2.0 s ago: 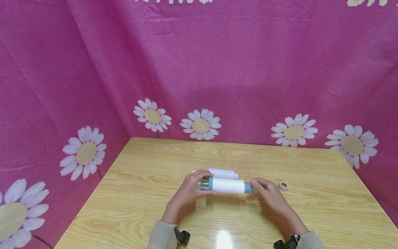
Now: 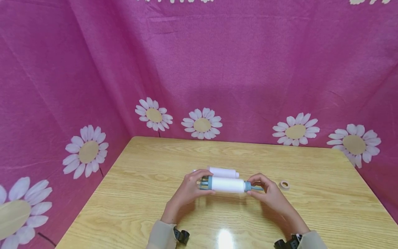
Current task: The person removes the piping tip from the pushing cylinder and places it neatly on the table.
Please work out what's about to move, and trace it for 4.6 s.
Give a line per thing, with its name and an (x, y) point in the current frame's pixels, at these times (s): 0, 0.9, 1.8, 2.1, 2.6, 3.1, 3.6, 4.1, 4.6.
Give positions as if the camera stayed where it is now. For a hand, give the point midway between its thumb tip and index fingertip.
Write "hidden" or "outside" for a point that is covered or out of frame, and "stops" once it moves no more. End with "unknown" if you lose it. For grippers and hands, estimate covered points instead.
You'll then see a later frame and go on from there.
white pushing cylinder with blue plunger: (224, 185) (221, 192) (219, 194) (219, 194) (220, 190) stops
blue screw ring: (248, 186) (251, 183) (249, 185) (250, 185) (246, 185) (238, 186) (236, 188) stops
blue piping tip: (256, 188) (258, 183) (257, 184) (257, 184) (254, 184) (246, 185) (243, 187) (242, 190) (241, 190)
left hand: (216, 181) (213, 187) (212, 190) (213, 186) (217, 180) (231, 184) (236, 185) stops
right hand: (248, 183) (251, 181) (250, 181) (250, 182) (247, 181) (239, 184) (237, 185) (244, 185) (244, 188)

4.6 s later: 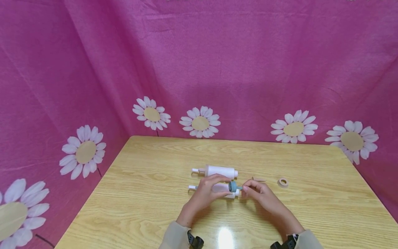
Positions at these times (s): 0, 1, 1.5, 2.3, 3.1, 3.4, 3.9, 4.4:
blue screw ring: (233, 186) (233, 188) (238, 187) (253, 188) (275, 190) (284, 191) (287, 193) (289, 197)
blue piping tip: (239, 188) (233, 189) (230, 187) (230, 186) (244, 187) (250, 189) (254, 189) (254, 190)
left hand: (232, 184) (232, 187) (230, 185) (230, 184) (244, 185) (249, 187) (253, 188) (253, 189)
right hand: (242, 186) (235, 185) (239, 184) (253, 185) (275, 187) (283, 189) (285, 189) (287, 194)

